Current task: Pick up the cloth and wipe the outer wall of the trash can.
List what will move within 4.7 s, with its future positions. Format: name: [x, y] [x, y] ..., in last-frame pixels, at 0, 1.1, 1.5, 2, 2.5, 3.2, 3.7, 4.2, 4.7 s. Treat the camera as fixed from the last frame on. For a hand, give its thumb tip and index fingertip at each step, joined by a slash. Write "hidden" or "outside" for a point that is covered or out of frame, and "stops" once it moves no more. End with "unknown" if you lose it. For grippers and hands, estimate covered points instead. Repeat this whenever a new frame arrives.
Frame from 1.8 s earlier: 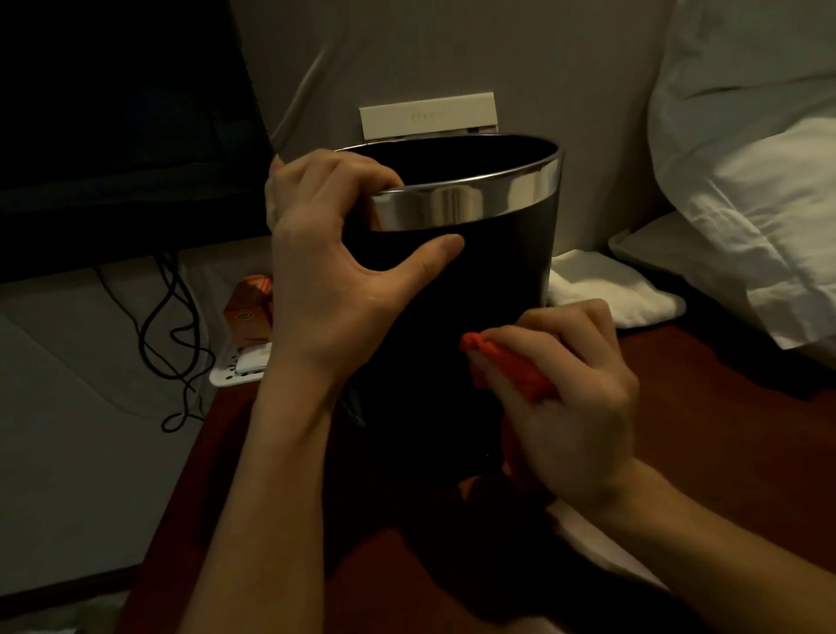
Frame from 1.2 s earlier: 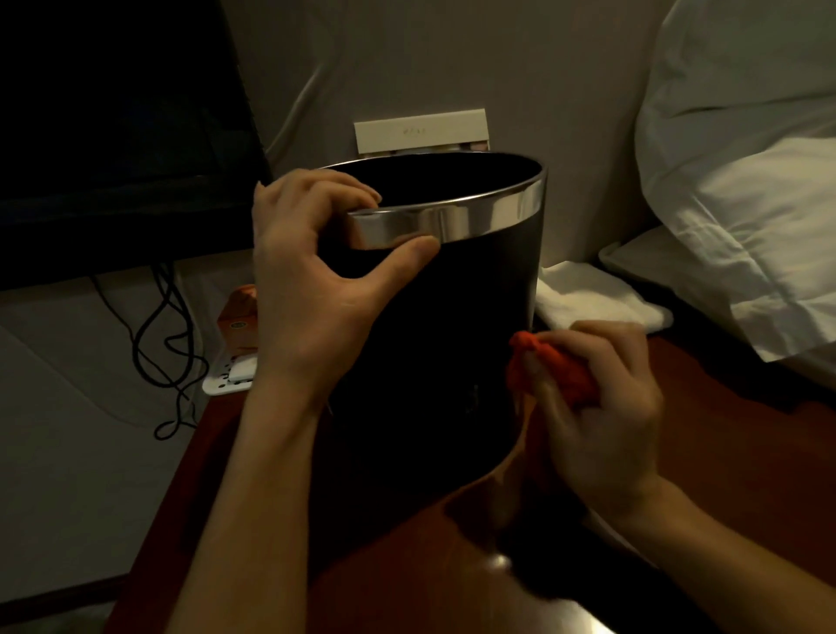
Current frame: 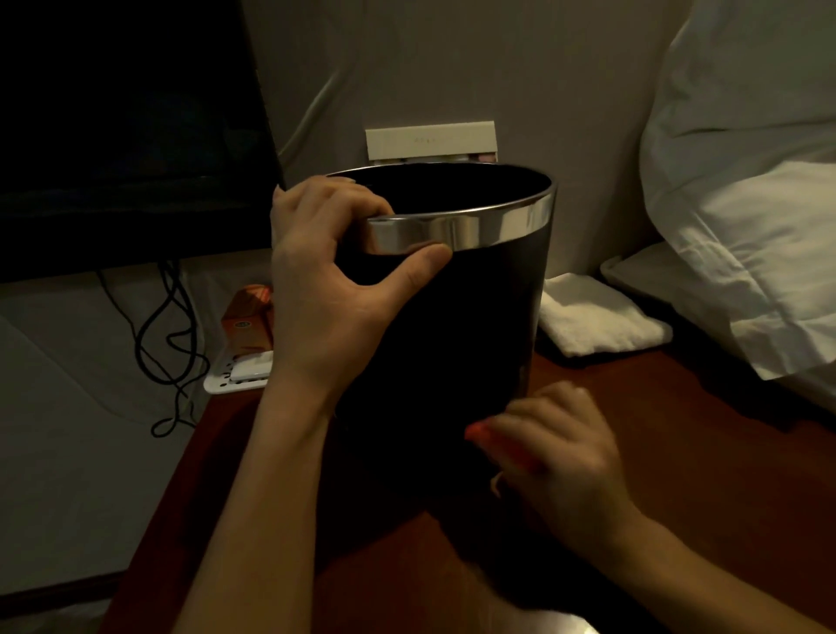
black trash can with silver rim: [422, 324] [429, 319] [428, 319] [436, 316] [439, 318] [435, 321] [435, 317] [426, 322] [428, 321]
red cloth: [509, 451] [510, 446] [514, 463] [525, 451] [512, 432] [523, 408] [514, 450] [512, 428] [489, 470]
left hand: [441, 243]/[396, 217] [426, 230]/[396, 220] [424, 235]/[395, 221] [510, 237]/[468, 213] [434, 228]/[390, 210] [429, 231]/[381, 216] [492, 254]/[430, 216] [439, 241]/[373, 216] [439, 243]/[376, 214]
right hand: [489, 416]/[496, 409] [485, 419]/[492, 408] [490, 450]/[498, 445] [493, 445]/[508, 436] [485, 412]/[490, 403] [495, 388]/[499, 378] [486, 427]/[493, 421] [485, 413]/[491, 404] [464, 455]/[471, 457]

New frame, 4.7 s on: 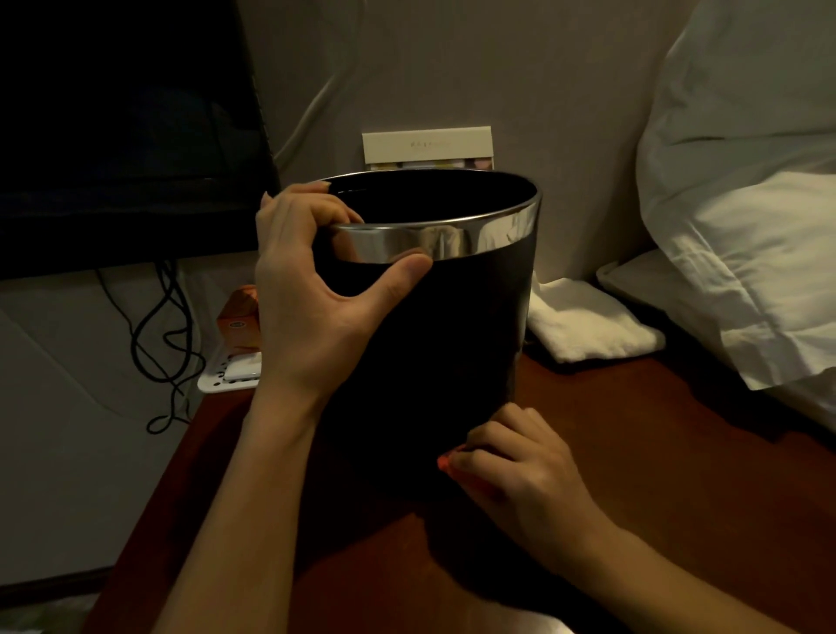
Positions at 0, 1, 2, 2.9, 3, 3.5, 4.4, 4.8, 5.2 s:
red cloth: [473, 476] [448, 405] [550, 410] [515, 396] [485, 435] [537, 397] [466, 421] [511, 409] [502, 459]
left hand: [421, 253]/[359, 224] [400, 226]/[380, 233] [491, 269]/[435, 223] [454, 262]/[409, 221] [444, 257]/[401, 219] [487, 254]/[439, 228] [435, 240]/[389, 225] [430, 242]/[387, 224] [495, 265]/[470, 205]
right hand: [448, 460]/[455, 462] [429, 375]/[436, 370] [526, 395]/[530, 380] [494, 393]/[493, 385] [466, 425]/[466, 424] [516, 385]/[521, 369] [449, 405]/[450, 400] [496, 397]/[496, 383] [477, 446]/[482, 434]

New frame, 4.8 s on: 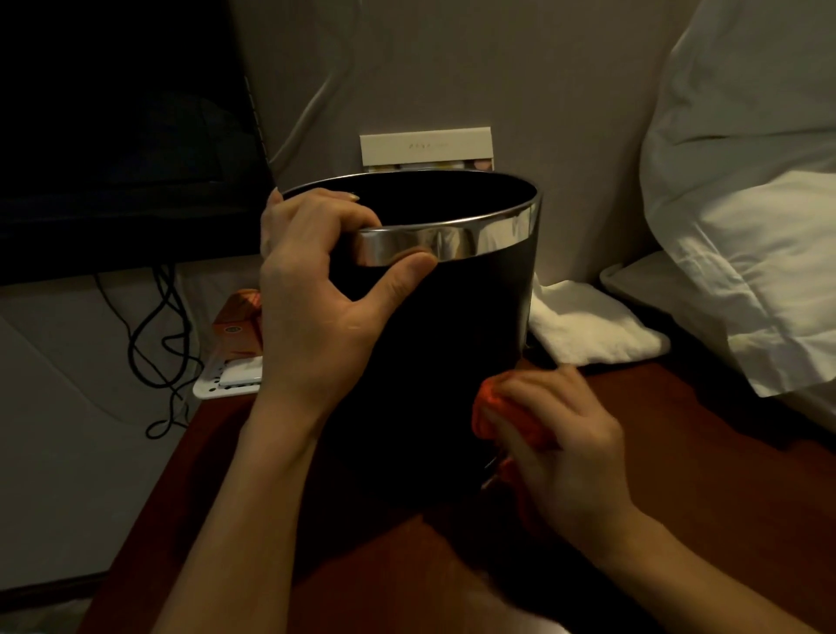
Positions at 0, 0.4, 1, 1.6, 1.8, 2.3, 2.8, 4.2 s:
red cloth: [509, 418] [501, 470] [546, 391] [485, 474] [489, 466] [515, 407] [497, 417] [523, 393]
left hand: [422, 248]/[378, 229] [489, 271]/[463, 208] [428, 227]/[406, 228] [460, 255]/[425, 224] [462, 252]/[426, 223] [415, 229]/[398, 229] [427, 240]/[396, 226] [427, 256]/[390, 233]
right hand: [494, 406]/[494, 391] [474, 456]/[480, 443] [527, 380]/[528, 363] [466, 465]/[466, 461] [468, 453]/[467, 449] [500, 389]/[499, 381] [481, 407]/[479, 402] [505, 375]/[508, 360]

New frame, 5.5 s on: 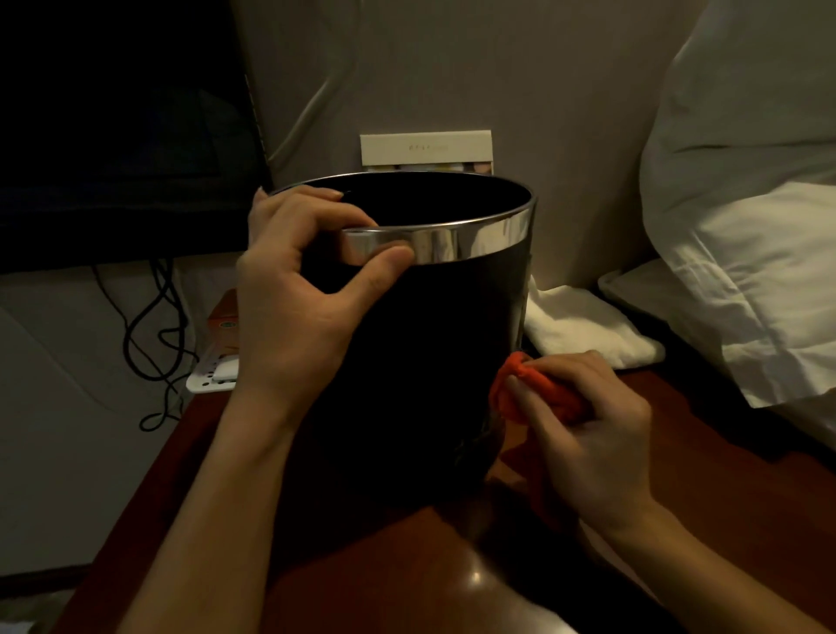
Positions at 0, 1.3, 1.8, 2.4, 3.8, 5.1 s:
red cloth: [536, 399] [480, 452] [495, 432] [541, 413] [431, 468] [507, 326]
left hand: [403, 248]/[368, 222] [449, 266]/[403, 226] [436, 257]/[390, 224] [444, 256]/[397, 227] [410, 241]/[395, 226] [355, 225]/[344, 240]
right hand: [509, 389]/[516, 373] [455, 432]/[463, 426] [463, 432]/[466, 430] [519, 394]/[526, 380] [421, 461]/[425, 462] [497, 282]/[508, 264]

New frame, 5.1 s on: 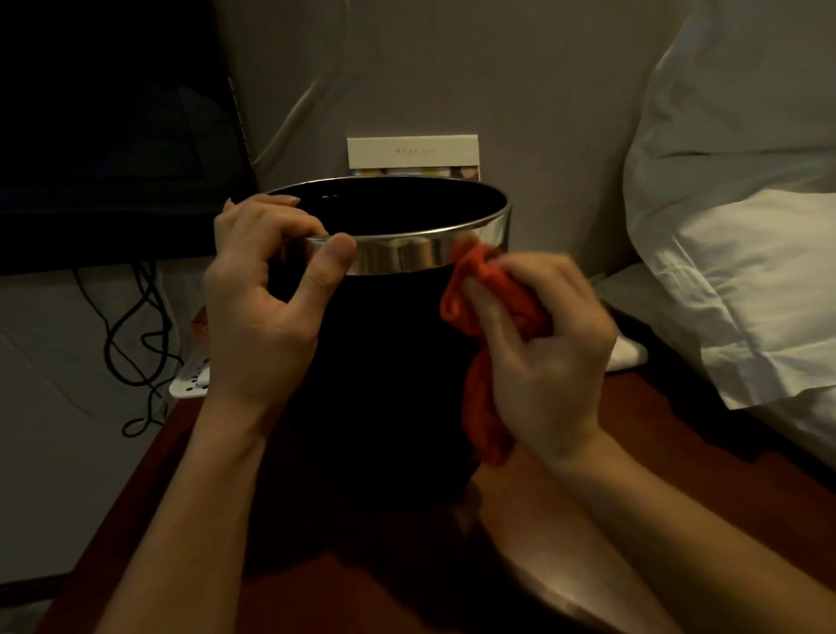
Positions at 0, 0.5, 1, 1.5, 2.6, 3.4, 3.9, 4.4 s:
red cloth: [490, 333] [469, 467] [442, 422] [503, 342] [439, 405] [505, 459] [485, 460] [499, 335]
left hand: [337, 234]/[327, 248] [470, 273]/[424, 234] [343, 237]/[318, 234] [344, 236]/[339, 234] [352, 237]/[349, 241] [360, 237]/[362, 240] [338, 218]/[345, 231] [377, 233]/[354, 237]
right hand: [480, 290]/[490, 273] [453, 435]/[460, 419] [429, 410]/[434, 402] [486, 303]/[493, 289] [427, 387]/[435, 379] [504, 379]/[500, 400] [486, 381]/[482, 394] [512, 257]/[511, 263]

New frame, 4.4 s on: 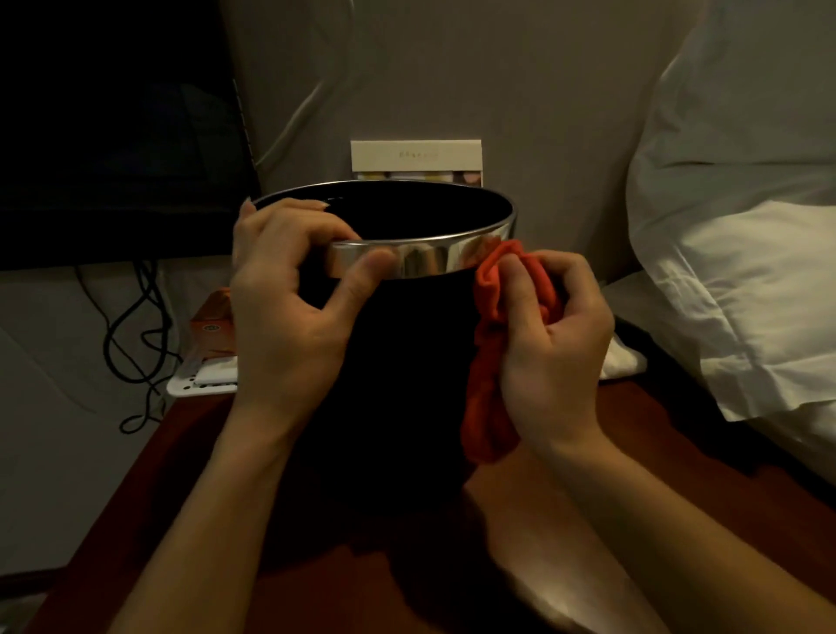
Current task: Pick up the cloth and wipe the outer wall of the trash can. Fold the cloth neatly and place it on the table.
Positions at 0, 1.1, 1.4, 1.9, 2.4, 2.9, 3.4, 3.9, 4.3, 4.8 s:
red cloth: [496, 342] [515, 513] [539, 590] outside outside outside outside outside outside outside
left hand: [375, 239]/[352, 243] [468, 415]/[448, 338] [543, 574]/[515, 488] outside [435, 543]/[419, 515] outside outside outside outside outside
right hand: [511, 265]/[510, 271] [531, 404]/[513, 415] [565, 476]/[541, 478] [623, 632]/[590, 601] [620, 562]/[624, 555] outside outside outside [584, 561]/[585, 555] [609, 557]/[595, 541]

